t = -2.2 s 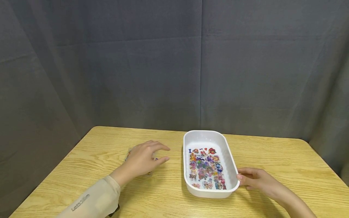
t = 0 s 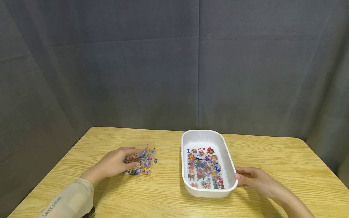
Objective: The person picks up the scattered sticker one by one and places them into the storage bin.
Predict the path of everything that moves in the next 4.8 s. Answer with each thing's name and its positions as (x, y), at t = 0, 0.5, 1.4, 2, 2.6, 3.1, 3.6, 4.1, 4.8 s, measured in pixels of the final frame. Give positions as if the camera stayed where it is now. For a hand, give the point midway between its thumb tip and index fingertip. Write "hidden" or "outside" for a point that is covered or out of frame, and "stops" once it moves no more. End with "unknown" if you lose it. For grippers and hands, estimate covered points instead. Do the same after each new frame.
clear sticker sheet with small cartoon figures: (142, 157) (142, 157) (142, 157) (142, 158) (142, 157) (142, 157) (140, 155) (142, 153) (144, 150)
left hand: (144, 155) (144, 154) (142, 153) (141, 156) (141, 157) (141, 156) (139, 153) (141, 150) (141, 148)

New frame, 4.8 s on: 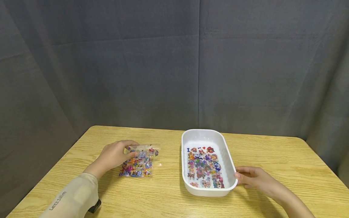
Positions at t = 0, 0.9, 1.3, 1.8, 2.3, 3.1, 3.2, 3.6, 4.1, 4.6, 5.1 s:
clear sticker sheet with small cartoon figures: (144, 150) (147, 145) (149, 144) (154, 142) (161, 141) (168, 141) (170, 141) (177, 143) (182, 146) (188, 150) (196, 155)
left hand: (141, 147) (143, 144) (145, 143) (150, 141) (156, 141) (164, 141) (166, 141) (171, 142) (176, 143) (182, 147) (187, 150)

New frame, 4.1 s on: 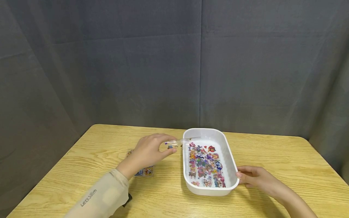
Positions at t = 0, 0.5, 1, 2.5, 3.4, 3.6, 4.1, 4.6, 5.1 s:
clear sticker sheet with small cartoon figures: (183, 145) (189, 149) (197, 154) (205, 165) stops
left hand: (178, 142) (183, 146) (189, 149) (200, 160) (198, 160) (197, 159) (191, 157) (183, 156) (177, 157)

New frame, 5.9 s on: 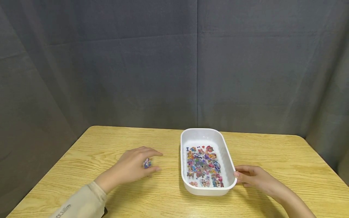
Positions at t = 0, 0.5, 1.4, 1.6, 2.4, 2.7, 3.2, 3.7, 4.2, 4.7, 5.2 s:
clear sticker sheet with square cartoon pictures: (147, 163) (147, 163) (147, 163) (147, 163) (147, 163) (147, 163) (147, 163) (137, 164) stops
left hand: (163, 159) (156, 158) (144, 157) (141, 157) (137, 159) (135, 158) (135, 160) (135, 163) stops

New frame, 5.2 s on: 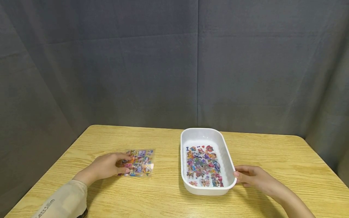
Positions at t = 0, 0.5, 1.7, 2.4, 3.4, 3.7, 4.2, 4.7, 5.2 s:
clear sticker sheet with square cartoon pictures: (139, 162) (138, 159) (138, 154) (146, 147) (163, 142) (169, 142) (177, 146) (184, 147) (194, 150)
left hand: (135, 162) (135, 160) (133, 149) (141, 145) (156, 139) (160, 139) (167, 141) (173, 143) (183, 145)

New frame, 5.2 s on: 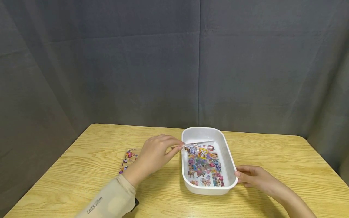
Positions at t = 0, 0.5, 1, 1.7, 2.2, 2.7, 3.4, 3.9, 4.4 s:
clear sticker sheet with square cartoon pictures: (195, 150) (203, 151) (205, 157) (205, 164) (202, 167) stops
left hand: (184, 144) (190, 145) (194, 150) (194, 156) (194, 156) (185, 156) (169, 156) (156, 154) (145, 152)

